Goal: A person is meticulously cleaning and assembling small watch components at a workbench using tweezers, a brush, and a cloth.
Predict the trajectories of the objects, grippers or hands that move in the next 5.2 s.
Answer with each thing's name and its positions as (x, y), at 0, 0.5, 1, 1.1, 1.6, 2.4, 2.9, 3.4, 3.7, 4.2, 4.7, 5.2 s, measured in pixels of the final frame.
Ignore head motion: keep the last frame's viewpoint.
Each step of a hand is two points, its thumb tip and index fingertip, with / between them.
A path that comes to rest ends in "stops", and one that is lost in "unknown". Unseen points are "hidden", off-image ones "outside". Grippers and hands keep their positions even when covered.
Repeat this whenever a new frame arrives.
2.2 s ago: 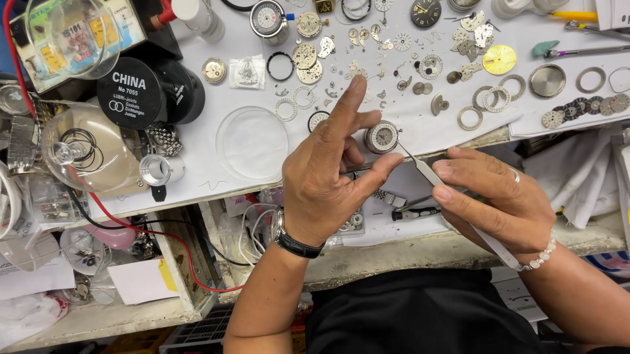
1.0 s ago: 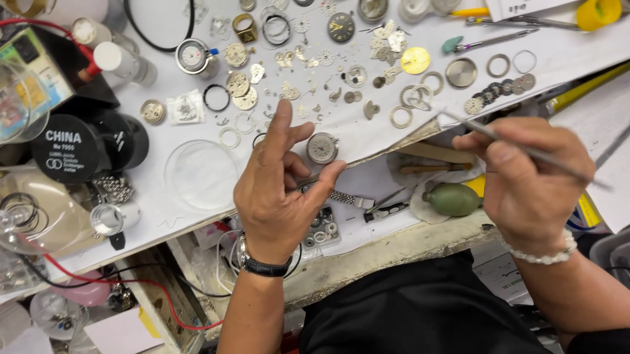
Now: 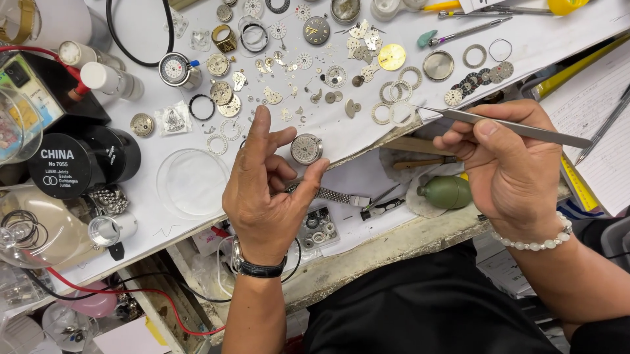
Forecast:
steel tweezers: (504, 126) (493, 170) (478, 174) (473, 172) (465, 183) (352, 130) (354, 130) (360, 128) (359, 129) (358, 133) (371, 194) (412, 258)
round watch movement: (305, 148) (305, 148) (305, 148) (305, 148) (305, 148) (303, 149) (300, 148) (306, 146) (305, 147) (305, 150) (318, 208) (366, 278)
white date ring: (402, 113) (452, 84) (438, 98) (429, 92) (408, 96) (408, 96) (408, 96) (408, 96) (408, 96) (408, 96) (408, 96) hidden
left hand: (322, 156)/(261, 119) (322, 156)/(260, 120) (323, 157)/(259, 122) (324, 157)/(260, 121) (325, 160)/(256, 126) (318, 157)/(253, 127) (323, 165)/(243, 129) (323, 165)/(244, 129) (322, 166)/(245, 130) (327, 174)/(240, 136) (334, 211)/(267, 190) (379, 283)/(320, 263)
right hand: (480, 126)/(482, 118) (479, 154)/(480, 153) (462, 165)/(467, 161) (459, 157)/(458, 158) (440, 167)/(450, 163) (325, 132)/(317, 132) (323, 137)/(328, 149) (329, 137)/(335, 149) (326, 137)/(333, 150) (326, 141)/(333, 153) (340, 200)/(345, 213) (380, 266)/(380, 259)

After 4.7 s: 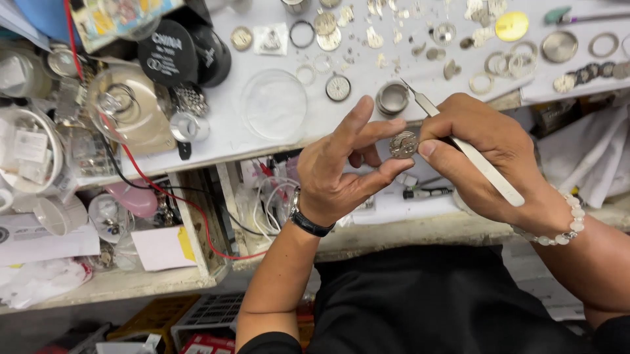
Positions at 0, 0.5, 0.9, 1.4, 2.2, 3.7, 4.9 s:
steel tweezers: (463, 144) (466, 230) (455, 238) (432, 192) (426, 184) (426, 187) (420, 191)
round watch movement: (404, 145) (414, 237) (412, 251) (388, 197) (387, 193) stops
left hand: (409, 158)/(366, 109) (422, 246)/(379, 205) (423, 256)/(380, 214) (398, 207)/(361, 163) (396, 203)/(359, 155) (396, 206)/(357, 156) (396, 211)/(361, 158)
right hand: (428, 142)/(426, 158) (428, 231)/(431, 223) (426, 243)/(428, 240) (408, 200)/(404, 195) (400, 195)/(405, 191) (401, 190)/(403, 192) (397, 192)/(400, 198)

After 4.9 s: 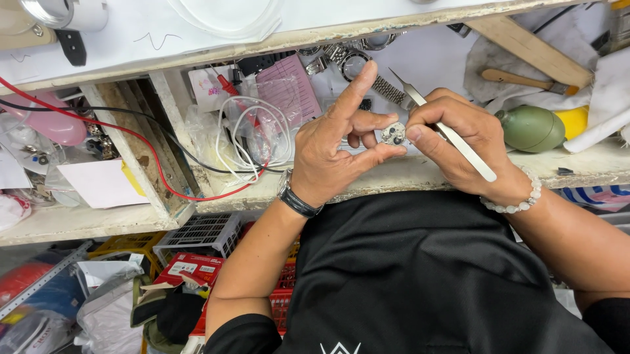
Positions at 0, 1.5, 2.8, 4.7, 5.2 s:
steel tweezers: (443, 126) outside (475, 137) (484, 157) (423, 72)
round watch movement: (393, 134) outside stops
left hand: (405, 153)/(366, 74) outside (302, 4)/outside outside unknown
right hand: (411, 127)/(411, 134) outside (435, 131)/(438, 125) (452, 151)/(454, 141) (333, 139)/(376, 71)

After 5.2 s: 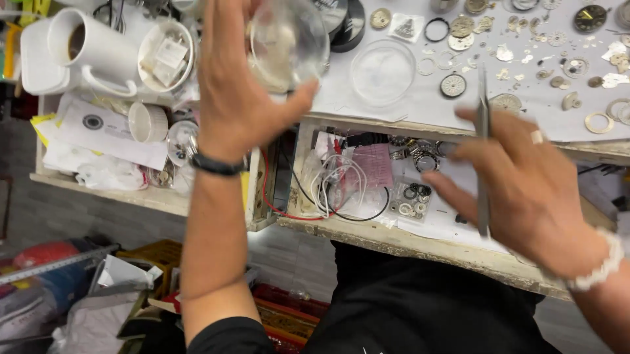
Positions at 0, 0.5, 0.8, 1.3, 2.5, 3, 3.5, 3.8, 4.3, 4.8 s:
steel tweezers: (483, 152) (397, 66) (380, 108) (344, 129) hidden (433, 239) (496, 227) (509, 230) (522, 232) (500, 236)
clear round plastic dish: (288, 44) (312, 175) (323, 156) (330, 160) (329, 200) (347, 204) (364, 139) (395, 140) (412, 117) (411, 102)
clear shallow petri dish: (382, 73) (368, 78) (350, 116) (343, 132) hidden hidden (361, 75) stops
left hand: (316, 70)/outside (334, 200)/(273, 135) (345, 181)/(275, 119) (354, 189)/(281, 121) (341, 226)/(286, 153) (353, 232)/(314, 149) (390, 173)/(314, 109) (419, 174)/(350, 104) (425, 146)/(394, 83) (422, 137)/(410, 64)
right hand: (423, 177)/(459, 146) (375, 117)/(383, 69) (370, 161)/(356, 107) (400, 127)/(339, 157) unknown

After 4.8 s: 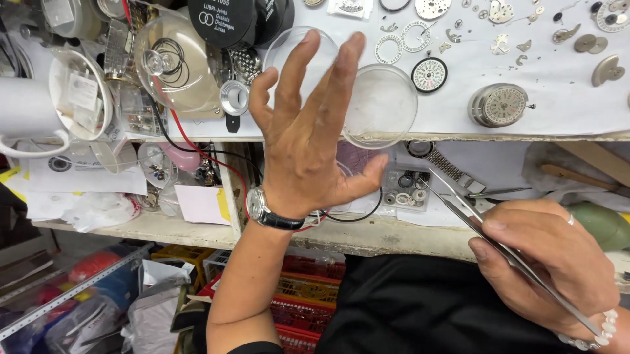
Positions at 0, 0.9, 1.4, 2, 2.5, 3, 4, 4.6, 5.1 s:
steel tweezers: (512, 254) (243, 218) (265, 163) (292, 146) (295, 145) (299, 117) (303, 106) (309, 113) (307, 115)
small wooden-handled brush: (581, 180) (564, 171) (566, 211) (535, 225) (538, 226) (538, 147) (427, 79) (427, 85) (423, 90)
left hand: (391, 152)/(348, 62) (283, 207)/(280, 173) (319, 148)/(309, 131) (330, 132)/(319, 120) (336, 132)/(325, 123) (351, 115)/(339, 103) (337, 95)/(324, 99) (339, 100)/(331, 110) (341, 102)/(333, 112)
right hand: (481, 241)/(493, 222) (580, 190)/(585, 178) (560, 220)/(553, 201) (517, 231)/(507, 210) (525, 238)/(517, 212) (558, 157)/(521, 184) (383, 84)/(395, 81) (372, 100)/(393, 96) (367, 110)/(387, 100)

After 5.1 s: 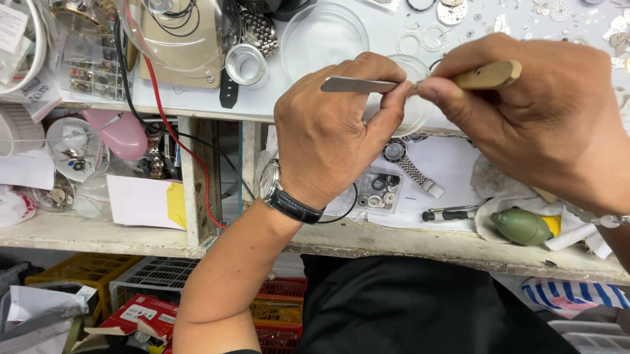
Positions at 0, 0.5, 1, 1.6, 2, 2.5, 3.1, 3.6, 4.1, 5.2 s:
steel tweezers: (364, 86) (364, 90) (357, 92) (427, 66) (413, 58) (274, 122) (271, 129) (325, 133) (325, 132) (334, 122)
small wooden-handled brush: (471, 79) (489, 62) (473, 70) outside outside (442, 114) (423, 97) (500, 80) (502, 71) (466, 96)
left hand: (406, 75)/(397, 84) (405, 79)/(398, 87) (404, 86)/(397, 90) (498, 65)/(478, 64) (486, 63)/(471, 42) (344, 109)/(332, 91) (342, 114)/(330, 97) (377, 129)/(370, 108) (379, 127)/(373, 106) (387, 118)/(383, 101)
right hand: (422, 89)/(438, 84) (440, 68)/(453, 78) (433, 75)/(447, 74) outside/(617, 32) outside/(596, 47) (413, 124)/(404, 114) (393, 110)/(395, 101) (427, 104)/(417, 97) (436, 88)/(429, 87) (421, 97)/(431, 100)

